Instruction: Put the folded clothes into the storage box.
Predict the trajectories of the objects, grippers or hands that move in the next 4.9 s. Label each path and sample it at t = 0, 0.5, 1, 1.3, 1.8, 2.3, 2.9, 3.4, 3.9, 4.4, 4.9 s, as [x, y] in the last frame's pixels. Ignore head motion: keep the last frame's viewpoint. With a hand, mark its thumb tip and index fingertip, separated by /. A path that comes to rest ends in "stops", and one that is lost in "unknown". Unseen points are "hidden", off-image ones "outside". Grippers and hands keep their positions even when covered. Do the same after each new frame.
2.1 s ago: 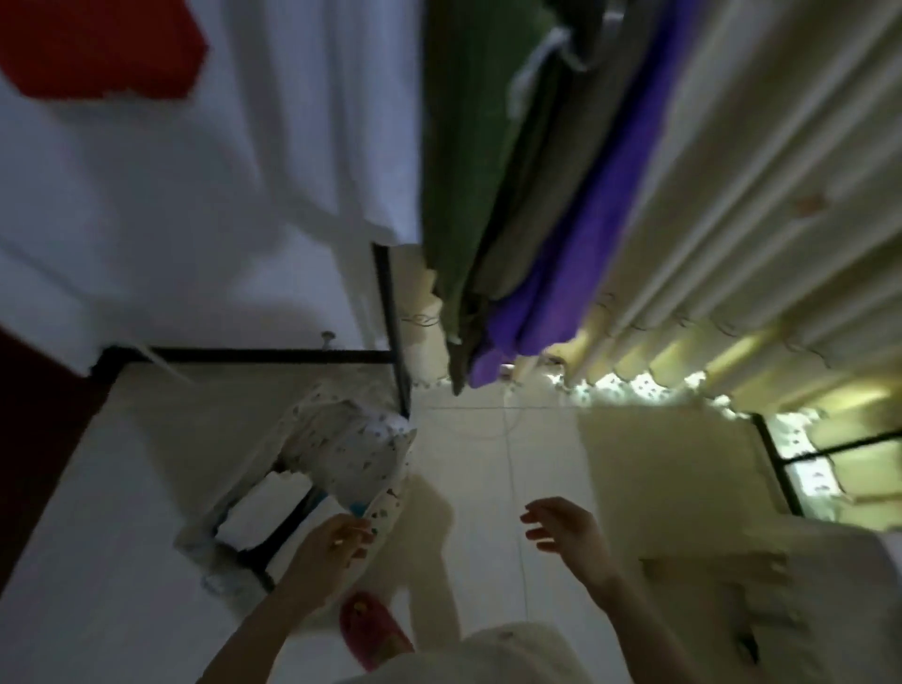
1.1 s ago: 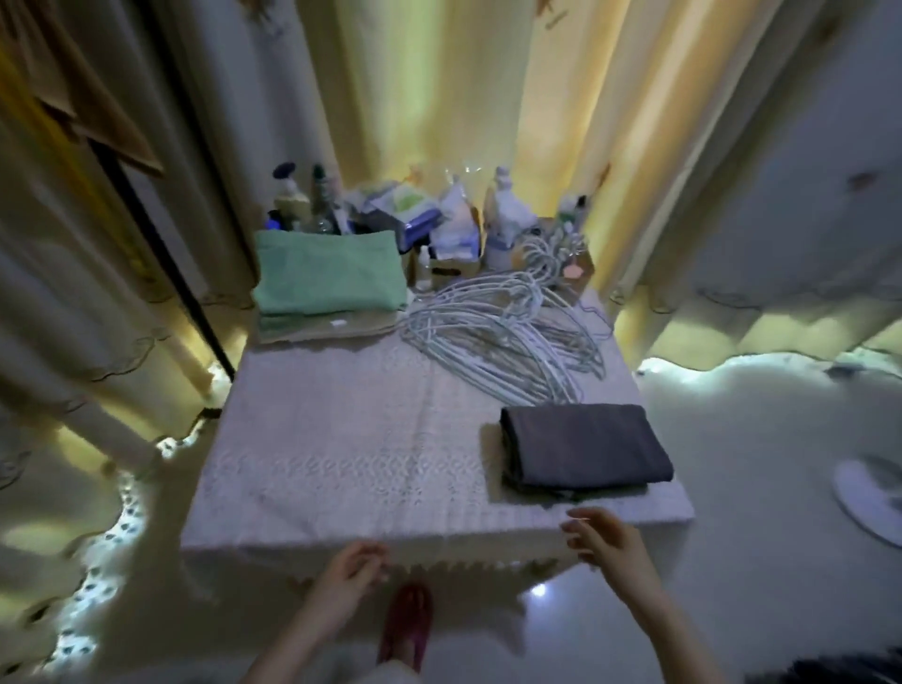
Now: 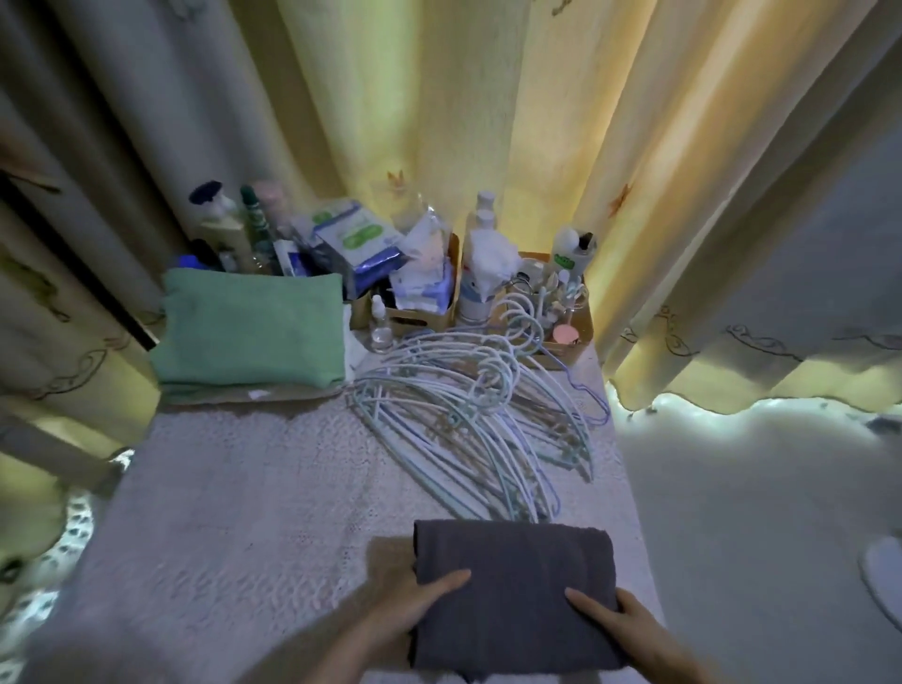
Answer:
dark gray folded garment: [516, 597] [278, 544] [278, 541] [278, 541] [278, 541] [278, 541] [256, 615] [242, 683] outside hidden hidden
green folded garment: [251, 329] [251, 329] [238, 327] [229, 324] [230, 297] [277, 534] [292, 542] [254, 591] outside hidden hidden
left hand: [473, 569]/[449, 558] [216, 537]/[218, 519] [224, 383]/[225, 342] [227, 396]/[224, 345] [143, 364]/[140, 311] [197, 527]/[202, 513] [239, 550]/[209, 498] [186, 636]/[133, 599] outside unknown
right hand: [562, 586]/[570, 585] [327, 541]/[358, 532] [297, 337]/[330, 328] [279, 332]/[282, 312] [262, 278]/[254, 247] [378, 541]/[369, 496] [333, 552]/[375, 504] [312, 582]/[329, 529] outside unknown

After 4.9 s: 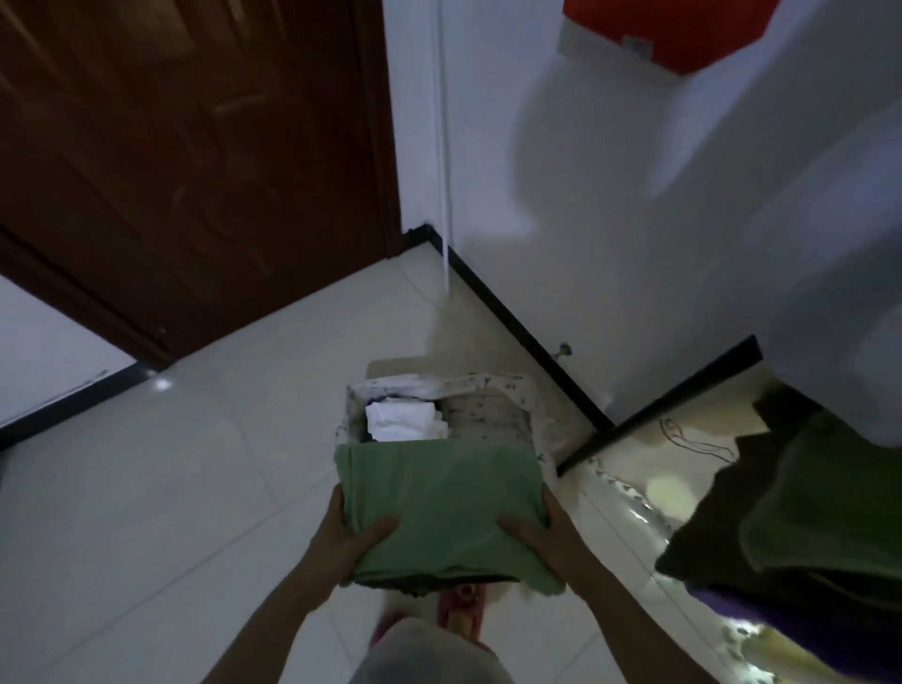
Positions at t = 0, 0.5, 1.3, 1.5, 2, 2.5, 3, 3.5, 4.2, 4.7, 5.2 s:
dark gray folded garment: [430, 582] [465, 465] hidden hidden hidden hidden hidden hidden hidden hidden hidden
green folded garment: [445, 511] [476, 435] [483, 422] stops
left hand: [399, 519]/[365, 476] [450, 428]/[433, 412] [441, 444]/[439, 435] [421, 448]/[429, 442] [431, 535]/[437, 545] outside outside unknown
right hand: [497, 521]/[514, 479] [501, 439]/[524, 424] [512, 440]/[521, 428] [517, 459]/[509, 453] [623, 680]/[611, 654] outside unknown

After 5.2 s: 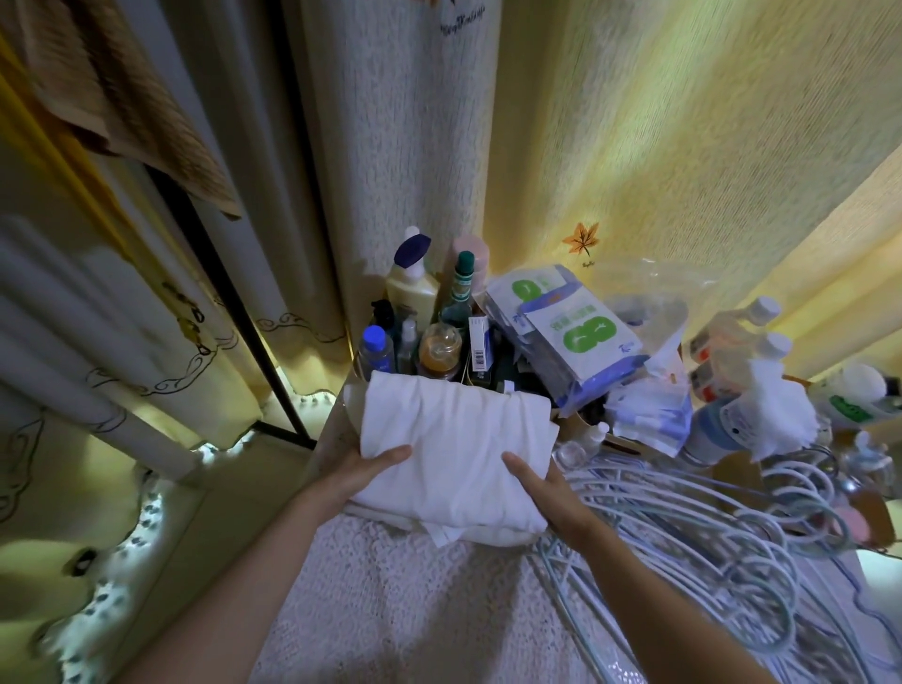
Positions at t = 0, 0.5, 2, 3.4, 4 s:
stack of white folded clothes: [452, 457] [382, 522] hidden hidden outside
left hand: [415, 446]/[391, 437] [332, 513]/[318, 500] unknown
right hand: [504, 455]/[512, 436] [449, 499]/[457, 476] outside unknown

